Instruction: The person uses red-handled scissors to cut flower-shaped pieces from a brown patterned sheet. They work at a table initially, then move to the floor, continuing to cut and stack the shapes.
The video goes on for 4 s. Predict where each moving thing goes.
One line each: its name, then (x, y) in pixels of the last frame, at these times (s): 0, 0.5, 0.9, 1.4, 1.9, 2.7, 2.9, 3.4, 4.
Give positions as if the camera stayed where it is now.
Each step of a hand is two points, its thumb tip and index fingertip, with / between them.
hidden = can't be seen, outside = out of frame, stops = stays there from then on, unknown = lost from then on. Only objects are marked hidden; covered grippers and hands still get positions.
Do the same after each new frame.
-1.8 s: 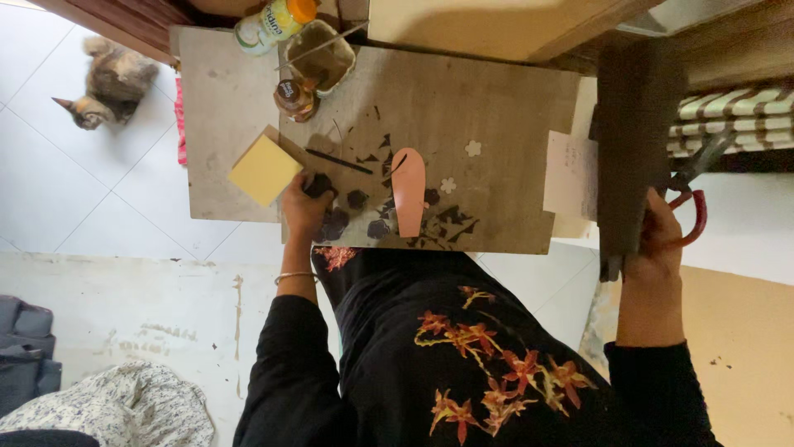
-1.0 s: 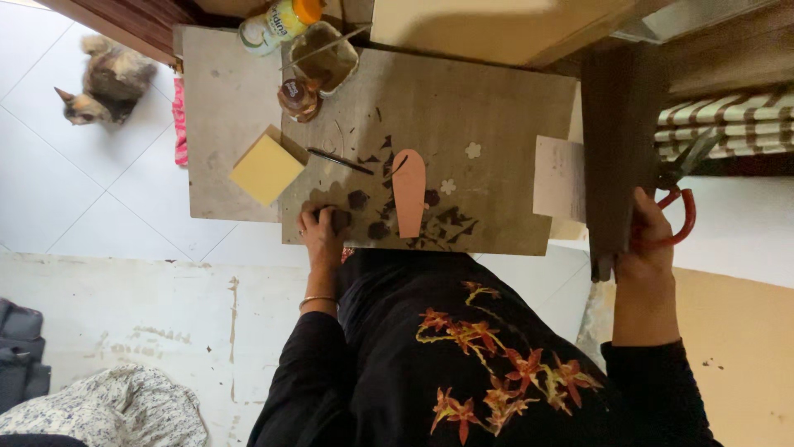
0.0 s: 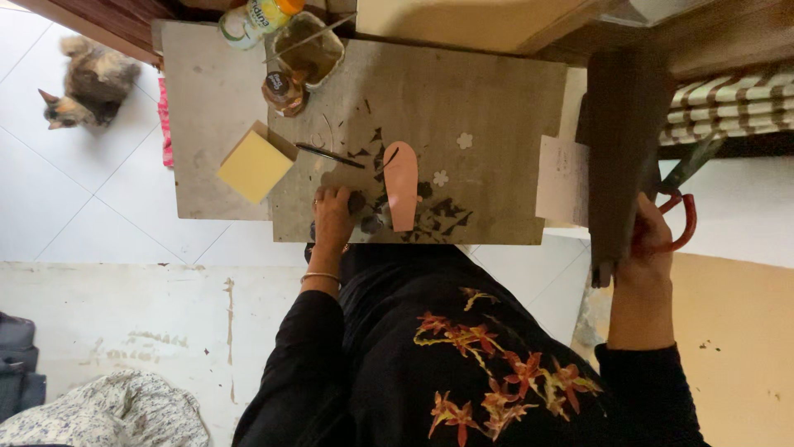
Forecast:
red-handled scissors: (674, 187) (661, 216) (647, 253) (576, 318) outside outside outside outside outside
large brown patterned sheet: (624, 155) (619, 181) (617, 208) (566, 266) (558, 435) outside outside outside outside
white paper slip: (563, 181) (560, 202) (556, 219) (506, 263) (507, 399) outside outside outside outside
bunch of brown cut pieces: (351, 202) (377, 227) (378, 231) (330, 239) (326, 232) (380, 297) (412, 360) (461, 423) outside
left hand: (361, 203)/(352, 185) (379, 231)/(382, 209) (380, 228)/(388, 210) (331, 232)/(345, 226) (324, 236)/(345, 223) (389, 308)/(399, 282) (418, 372)/(426, 354) (466, 435)/(477, 418) outside
right hand: (641, 198)/(629, 189) (614, 240)/(616, 216) (621, 252)/(609, 240) (554, 311)/(548, 295) outside/(520, 446) outside outside outside outside

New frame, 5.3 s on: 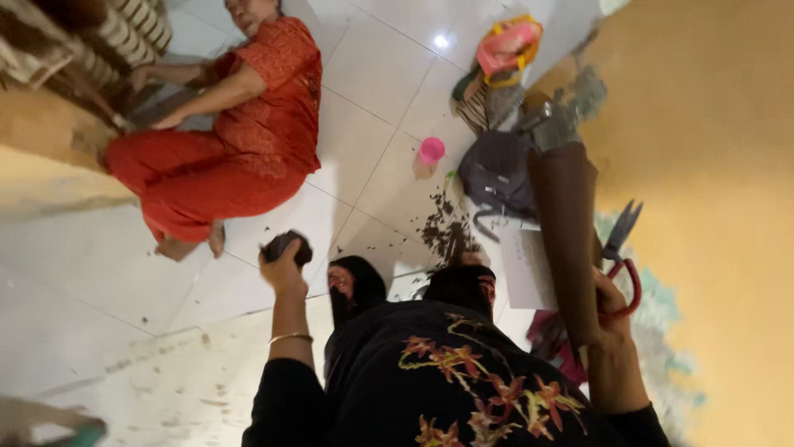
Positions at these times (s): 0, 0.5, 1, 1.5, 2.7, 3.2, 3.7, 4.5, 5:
red-handled scissors: (615, 256) (590, 127) (543, 114) (503, 117) (356, 190) hidden hidden (437, 164) (429, 126)
large brown patterned sheet: (567, 236) (546, 160) (515, 153) (508, 158) (373, 221) (372, 181) (390, 192) (427, 213) (412, 177)
white paper slip: (528, 268) (538, 203) (540, 189) (543, 179) (407, 241) (354, 239) (372, 248) (411, 268) (430, 220)
bunch of brown cut pieces: (287, 250) outside (513, 414) (558, 357) hidden hidden hidden hidden hidden
left hand: (296, 239)/(270, 236) (446, 433)/outside (496, 396)/(490, 423) (539, 350)/(544, 365) (555, 318)/(549, 348) (544, 320)/(533, 342) (502, 336)/(487, 348) (491, 323)/(476, 333) (490, 307)/(481, 325)
right hand: (592, 273)/(578, 266) (583, 157)/(568, 170) (551, 131)/(545, 142) (522, 131)/(514, 141) (371, 198)/(377, 204) (347, 172)/(352, 176) unknown

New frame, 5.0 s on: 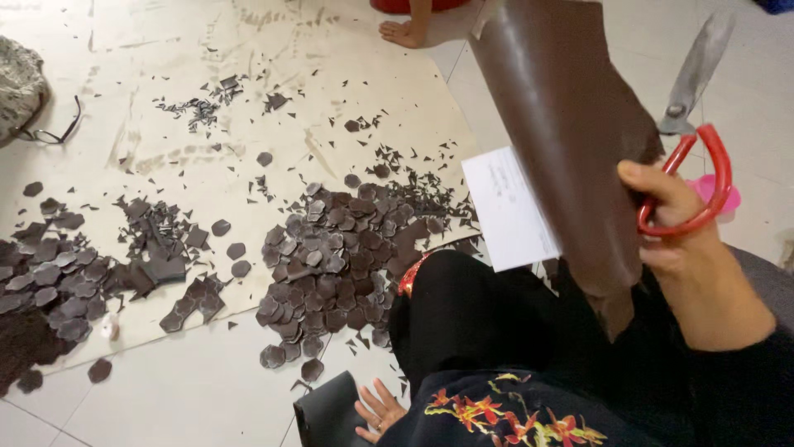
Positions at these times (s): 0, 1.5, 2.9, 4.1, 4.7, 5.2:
red-handled scissors: (680, 128) (371, 270) (408, 257) (475, 225) (541, 220) (509, 310)
large brown patterned sheet: (573, 149) (367, 295) (385, 293) (411, 291) (421, 292) (421, 292)
white paper slip: (509, 209) (321, 344) hidden hidden hidden hidden
left hand: (387, 373)/(359, 356) (295, 361)/(274, 354) (365, 340)/(320, 302) (412, 327)/(392, 300) (411, 292)/(402, 289) (434, 292)/(414, 277)
right hand: (625, 174)/(609, 173) (354, 305)/(375, 275) (399, 281)/(409, 253) (457, 240)/(464, 224) (507, 257)/(509, 238) (534, 357)/(495, 328)

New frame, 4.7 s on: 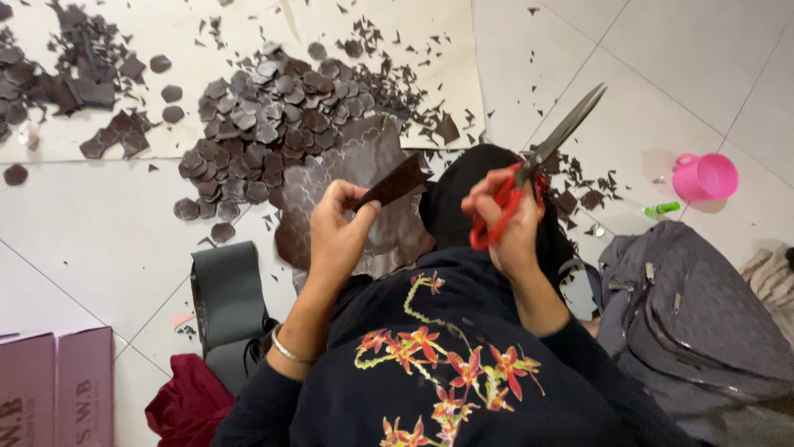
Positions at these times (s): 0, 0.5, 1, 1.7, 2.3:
red-handled scissors: (528, 169) (461, 248) (451, 255) (456, 264) (456, 269)
small brown strip with flower outlines: (390, 185) (399, 181) (421, 202) (425, 210) (425, 213)
left hand: (374, 205)/(367, 200) (391, 209)/(377, 190) (407, 222)/(393, 196) (416, 231)/(393, 200) (416, 232)/(394, 202)
right hand: (481, 197)/(490, 179) (466, 295)/(446, 261) (474, 300)/(434, 274) (490, 312)/(439, 290) (495, 309)/(453, 299)

